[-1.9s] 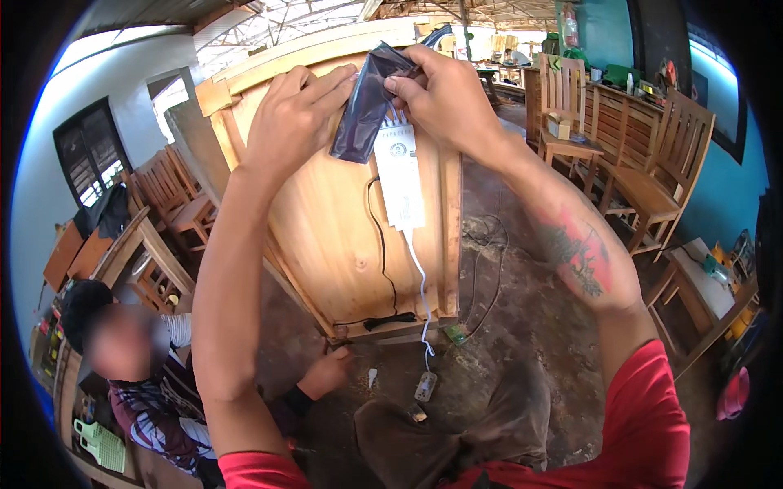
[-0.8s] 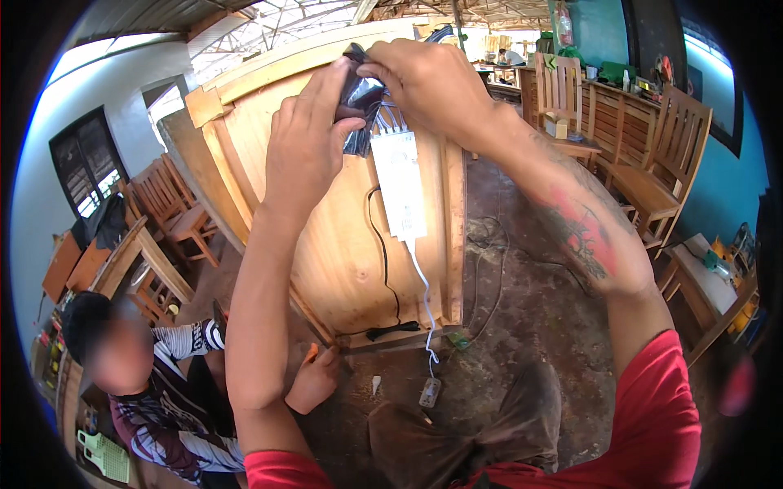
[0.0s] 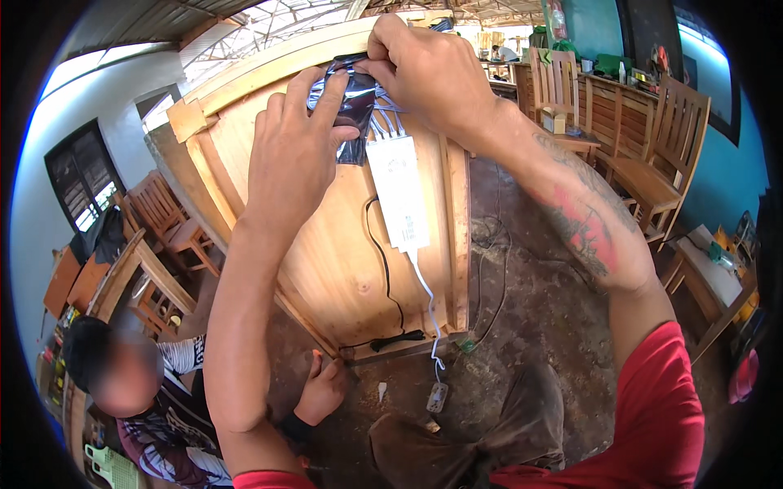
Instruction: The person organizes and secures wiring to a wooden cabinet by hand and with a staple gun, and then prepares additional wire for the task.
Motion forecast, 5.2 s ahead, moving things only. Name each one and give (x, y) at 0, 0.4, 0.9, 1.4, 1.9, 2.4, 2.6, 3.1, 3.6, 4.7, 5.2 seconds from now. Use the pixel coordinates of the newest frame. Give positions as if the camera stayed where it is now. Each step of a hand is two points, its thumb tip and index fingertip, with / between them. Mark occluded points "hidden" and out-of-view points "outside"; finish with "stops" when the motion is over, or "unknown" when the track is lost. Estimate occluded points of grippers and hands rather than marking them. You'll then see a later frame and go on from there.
dark glossy plastic strip: (352, 108) (353, 107) (356, 109) (353, 113) (351, 113) (351, 114) (346, 118) (339, 112) (339, 110) (345, 131) (347, 115)
left hand: (351, 129)/(344, 74) (345, 132)/(349, 78) (348, 135)/(354, 83) (352, 124)/(350, 73) (350, 134)/(344, 72) (353, 139)/(349, 76) (354, 141)/(352, 76) (322, 127)/(323, 77) (298, 113)/(318, 85) (326, 130)/(361, 83) (332, 128)/(350, 70)
right hand: (370, 66)/(382, 49) (371, 68)/(386, 39) (370, 57)/(367, 15) (371, 47)/(364, 8) (362, 50)/(367, 11) (372, 53)/(371, 7) (367, 107)/(358, 68) (354, 102)/(353, 69) (356, 121)/(356, 73) (364, 113)/(361, 66) (358, 115)/(358, 74)

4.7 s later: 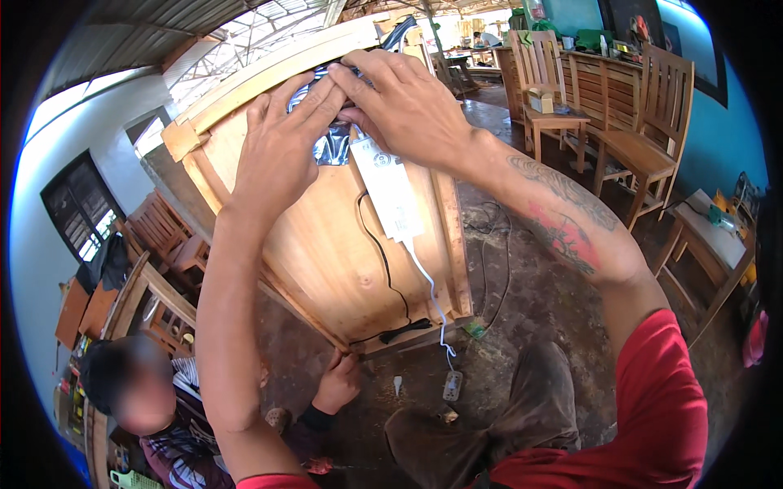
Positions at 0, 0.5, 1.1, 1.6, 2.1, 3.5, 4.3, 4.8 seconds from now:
dark glossy plastic strip: (330, 134) (330, 119) (335, 111) (335, 116) (337, 116) (325, 108) (331, 129) (332, 121)
left hand: (313, 136)/(340, 87) (318, 133)/(328, 77) (316, 133)/(341, 81) (312, 134)/(334, 82) (315, 134)/(336, 93) (296, 141)/(329, 105) (301, 137)/(340, 103) (317, 130)/(337, 91)
right hand: (346, 115)/(337, 72) (340, 117)/(336, 79) (349, 117)/(355, 87) (350, 115)/(343, 68) (361, 86)/(332, 54) (333, 94)/(324, 57) (337, 96)/(321, 85) (342, 79)/(337, 68)

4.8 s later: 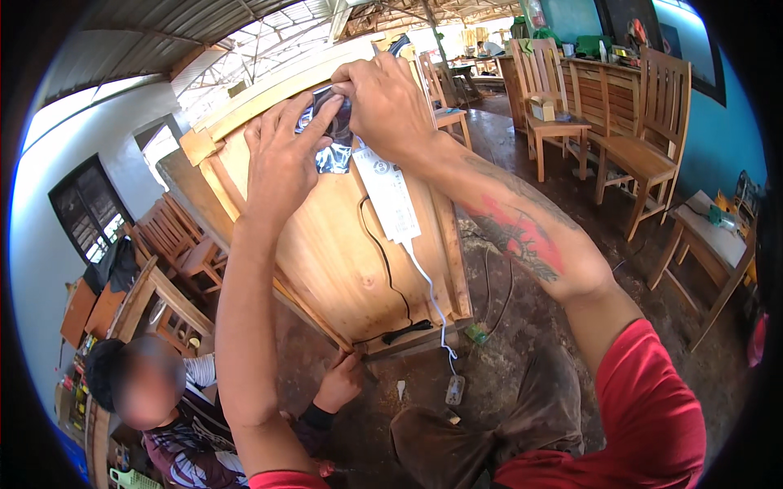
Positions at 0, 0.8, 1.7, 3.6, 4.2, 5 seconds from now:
left hand: (323, 141)/(340, 105) (323, 135)/(330, 90) (320, 132)/(323, 96) (327, 126)/(338, 93) (333, 128)/(327, 100) (316, 132)/(321, 95)
right hand: (344, 94)/(340, 84) (345, 80)/(358, 65) (361, 62)/(357, 32) (386, 102)/(363, 65) (348, 127)/(353, 99) (337, 137)/(350, 92)

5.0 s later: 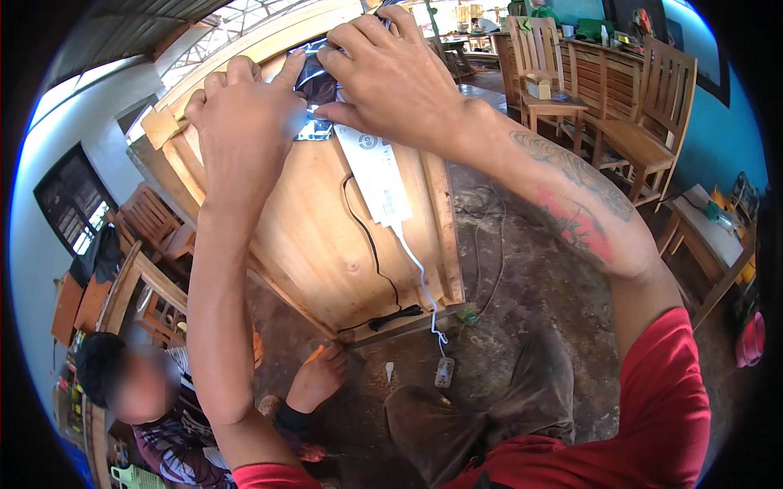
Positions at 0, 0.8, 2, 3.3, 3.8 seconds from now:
left hand: (294, 102)/(300, 60) (295, 127)/(302, 58) (290, 109)/(298, 58) (285, 103)/(318, 60) (302, 113)/(318, 66)
right hand: (318, 107)/(334, 56) (329, 113)/(332, 68) (329, 110)/(329, 62) (335, 107)/(337, 65) (333, 95)/(337, 62)

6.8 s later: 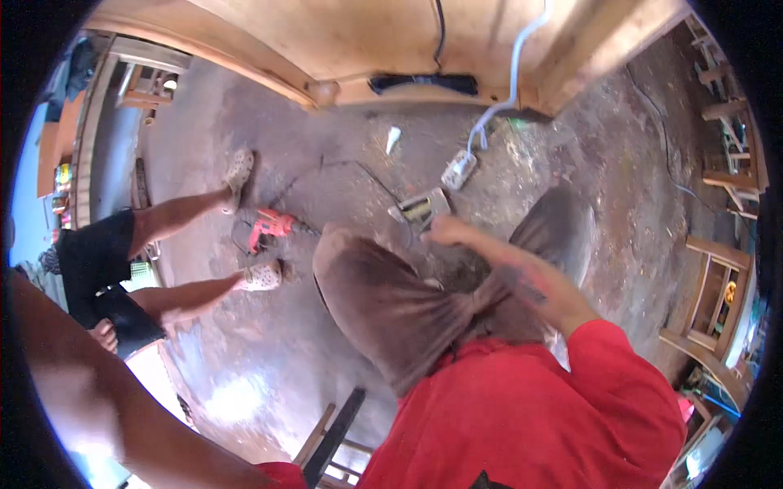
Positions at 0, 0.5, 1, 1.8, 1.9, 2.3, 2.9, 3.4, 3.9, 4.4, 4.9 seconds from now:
right hand: (417, 236)/(431, 240) (408, 201)/(420, 205) (452, 228)/(459, 230) unknown

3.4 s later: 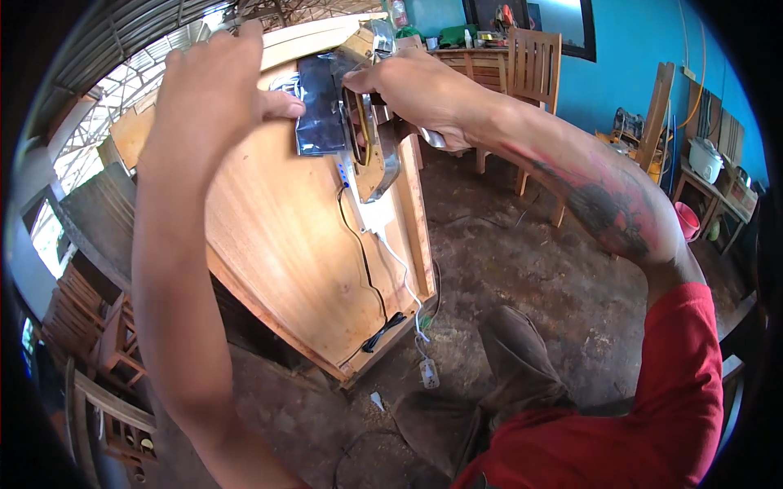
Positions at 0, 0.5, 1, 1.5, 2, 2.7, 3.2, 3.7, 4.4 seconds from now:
dark glossy plastic strip: (318, 105) (311, 107) (310, 107) (311, 105) (317, 106) (305, 118) (305, 119) (301, 113) (317, 120)
metal staple gun: (368, 120) (363, 129) (360, 135) (398, 120) (405, 140) (354, 128) (349, 136) (336, 145) (354, 153)
left hand: (274, 103)/(247, 34) (289, 98)/(239, 47) (277, 95)/(243, 52) (288, 96)/(244, 41) (288, 101)/(305, 44) (292, 103)/(294, 72) (277, 75)/(261, 19) (257, 77)/(230, 62) (263, 76)/(234, 57)
right hand: (351, 77)/(361, 105) (337, 87)/(345, 95) (328, 93)/(330, 105) (376, 77)/(371, 99) (389, 109)/(376, 138) (323, 91)/(316, 112) (310, 98)/(310, 115) (306, 102)/(304, 116) (319, 109)/(317, 128)

